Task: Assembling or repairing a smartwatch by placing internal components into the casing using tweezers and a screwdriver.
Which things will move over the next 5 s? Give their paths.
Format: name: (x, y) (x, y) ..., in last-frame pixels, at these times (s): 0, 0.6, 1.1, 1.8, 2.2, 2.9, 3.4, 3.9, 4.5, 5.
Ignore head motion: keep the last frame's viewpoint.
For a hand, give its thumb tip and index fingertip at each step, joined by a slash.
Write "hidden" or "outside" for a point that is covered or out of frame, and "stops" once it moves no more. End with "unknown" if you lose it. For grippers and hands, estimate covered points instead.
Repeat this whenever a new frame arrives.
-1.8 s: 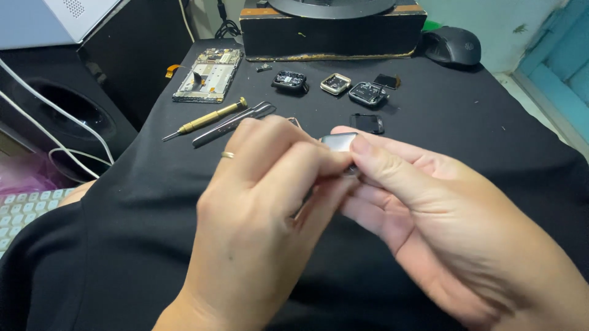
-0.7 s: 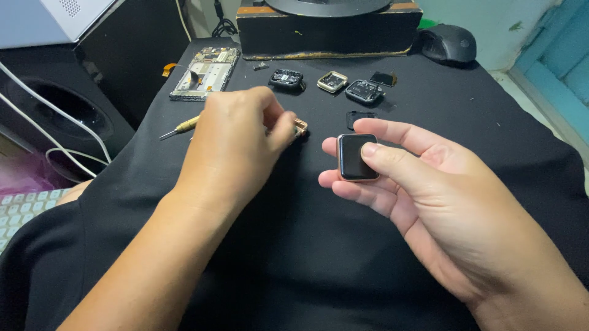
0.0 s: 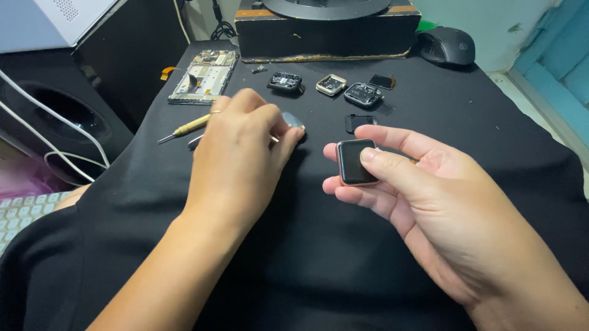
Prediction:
rose-gold smartwatch with black screen: (357, 162) (353, 151) (347, 131) (273, 88) (255, 84) (292, 104) stops
black watch screen: (361, 122) (361, 122) (361, 122) (361, 122) (361, 122) (363, 125) (348, 120) (346, 112) (290, 78) (284, 79)
left hand: (299, 132)/(279, 144) (344, 140)/(353, 132) (329, 129)/(322, 114) (280, 90)/(282, 73) (235, 78)/(256, 70) (261, 76)/(280, 80) (292, 127)/(308, 128) (335, 129)/(338, 98) (273, 83)/(280, 73) (294, 122)/(272, 110)
right hand: (366, 150)/(353, 138) (352, 139)/(357, 123) (350, 139)/(349, 108) (362, 121)/(356, 110) (382, 128)/(374, 120) (359, 136)/(364, 115) (356, 133)/(359, 127) (363, 115)/(360, 136) (365, 127)/(356, 126) (373, 115)/(368, 119)

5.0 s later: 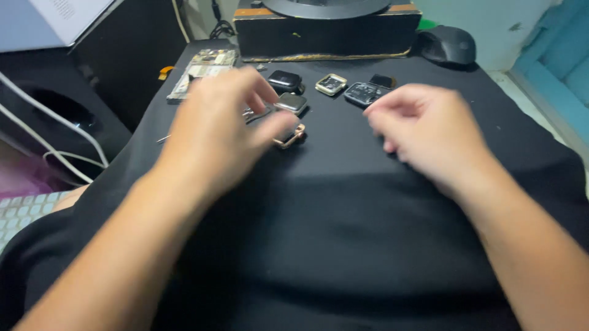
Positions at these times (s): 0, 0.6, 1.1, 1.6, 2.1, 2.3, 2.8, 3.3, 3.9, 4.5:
open rose-gold watch casing: (290, 135) (317, 135) (314, 135) (313, 133) (316, 135) stops
black watch screen: (285, 78) (285, 78) (281, 75) (277, 72) (317, 68) (331, 73) (341, 69) (305, 90) (267, 45) (290, 75)
black watch casing: (286, 85) (286, 85) (282, 81) (277, 78) (314, 72) (302, 80) (299, 100) (299, 99) (268, 52) (293, 82)
small flat black component: (383, 81) (371, 63) (247, 77) (253, 91) stops
left hand: (293, 122)/(271, 110) (323, 150)/(305, 134) (322, 149)/(301, 134) (323, 148)/(303, 135) (344, 89)/(325, 47) (326, 99)/(306, 63) (309, 119)/(301, 83) (324, 125)/(307, 83) (282, 59)/(261, 37) (309, 82)/(280, 66)
right hand: (372, 115)/(367, 119) (355, 74)/(358, 55) (247, 85)/(242, 64) (277, 87)/(273, 66) (331, 54)/(322, 63) (342, 72)/(337, 81) (352, 68)/(356, 84) (297, 108)/(320, 106) (358, 85)/(352, 88) (307, 144)/(320, 118)

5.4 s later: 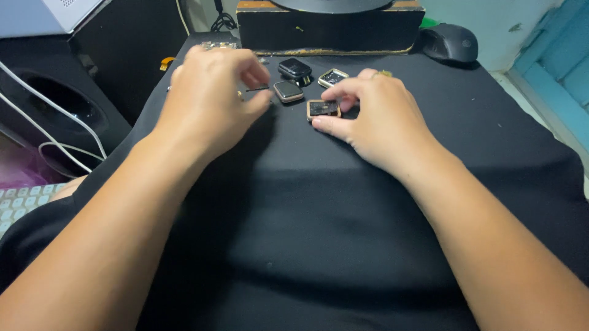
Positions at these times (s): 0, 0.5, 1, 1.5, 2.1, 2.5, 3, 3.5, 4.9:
open rose-gold watch casing: (323, 109) (301, 99) (328, 95) stops
open dark grey watch casing: (360, 86) (360, 86) (360, 86) (360, 86) (366, 96) (349, 122) (344, 126) (344, 127) (319, 123)
brass precision screwdriver: (195, 110) (195, 110) (195, 110) (195, 110) (208, 109) (192, 76) (271, 26) (273, 31) (243, 56)
silver metal tweezers: (204, 126) (204, 126) (204, 126) (204, 126) (204, 126) (232, 116) (295, 46) (293, 40) hidden
left hand: (263, 95)/(267, 87) (233, 95)/(237, 92) (326, 127)/(339, 140) (334, 133)/(344, 116) (197, 105)/(206, 105) (182, 88)/(182, 75) (282, 54)/(271, 53) (265, 47)/(260, 53) (240, 33)/(259, 65)
right hand: (314, 123)/(322, 100) (304, 115)/(307, 83) (285, 223)/(291, 237) (307, 179)/(301, 201) (360, 107)/(362, 79) (347, 138)/(339, 108) (344, 144)/(340, 121) (343, 144)/(338, 121) (317, 143)/(313, 114)

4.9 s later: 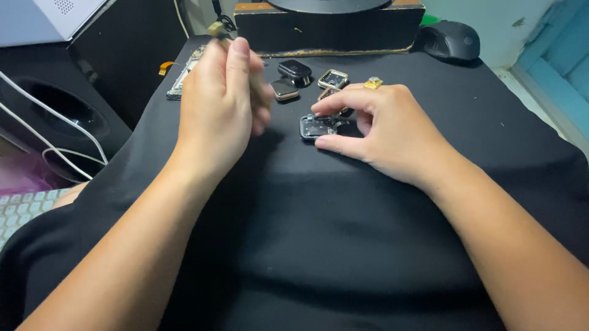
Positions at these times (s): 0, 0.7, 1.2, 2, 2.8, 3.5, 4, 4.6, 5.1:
open dark grey watch casing: (318, 127) (322, 133) (323, 132) (338, 122) stops
brass precision screwdriver: (241, 63) (270, 76) (286, 75) (271, 113) (285, 133) stops
left hand: (239, 39)/(258, 69) (293, 93)/(256, 26) (292, 102)/(282, 15) (303, 114)/(282, 114) (314, 137)/(303, 122) (304, 127)/(304, 124) (306, 135)/(302, 121) (302, 123)/(302, 124) (308, 134)/(301, 123)
right hand: (317, 146)/(313, 117) (323, 148)/(314, 124) (325, 146)/(314, 122) (341, 137)/(336, 94) (338, 140)/(330, 99) (339, 141)/(329, 99) (340, 141)/(328, 98) (344, 137)/(333, 99) (343, 137)/(335, 100)

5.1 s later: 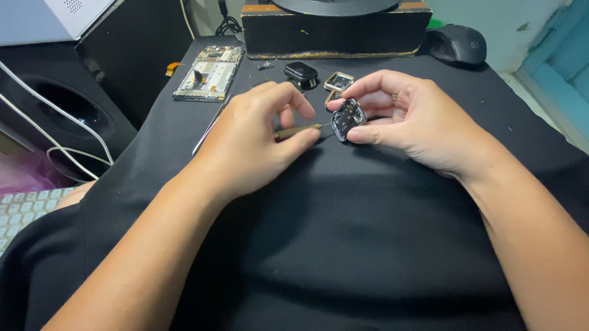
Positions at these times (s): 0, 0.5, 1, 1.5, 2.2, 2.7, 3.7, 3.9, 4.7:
brass precision screwdriver: (291, 132) (290, 133) (294, 128) (297, 128) (281, 130) (269, 132) (296, 105) (298, 106) (315, 100)
left hand: (315, 135)/(307, 125) (312, 134)/(308, 128) (313, 132)/(310, 131) (311, 130)/(306, 131) (275, 121)/(290, 116) (263, 131)/(266, 135) (307, 103)/(294, 69) (311, 105)/(302, 70) (331, 112)/(331, 70)
right hand: (350, 139)/(342, 101) (349, 138)/(344, 102) (350, 138)/(337, 96) (351, 138)/(338, 99) (346, 137)/(341, 99) (346, 145)/(331, 108) (341, 149)/(332, 118) stops

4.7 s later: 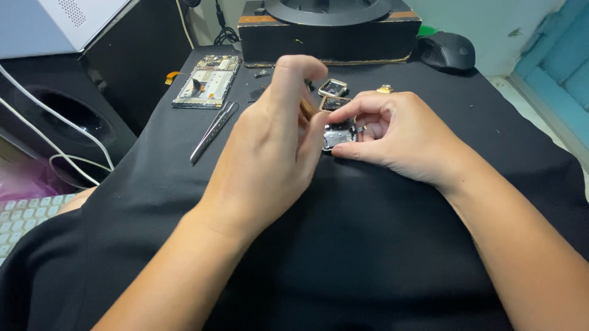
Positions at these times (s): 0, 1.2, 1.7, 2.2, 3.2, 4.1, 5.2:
brass precision screwdriver: (306, 109) (322, 100) (316, 101) (317, 102) (318, 98) (311, 98) (279, 86)
left hand: (321, 119)/(320, 80) (316, 119)/(320, 52) (314, 114)/(312, 55) (314, 120)/(307, 48) (319, 122)/(311, 46) (312, 120)/(298, 44) (291, 96)/(244, 30)

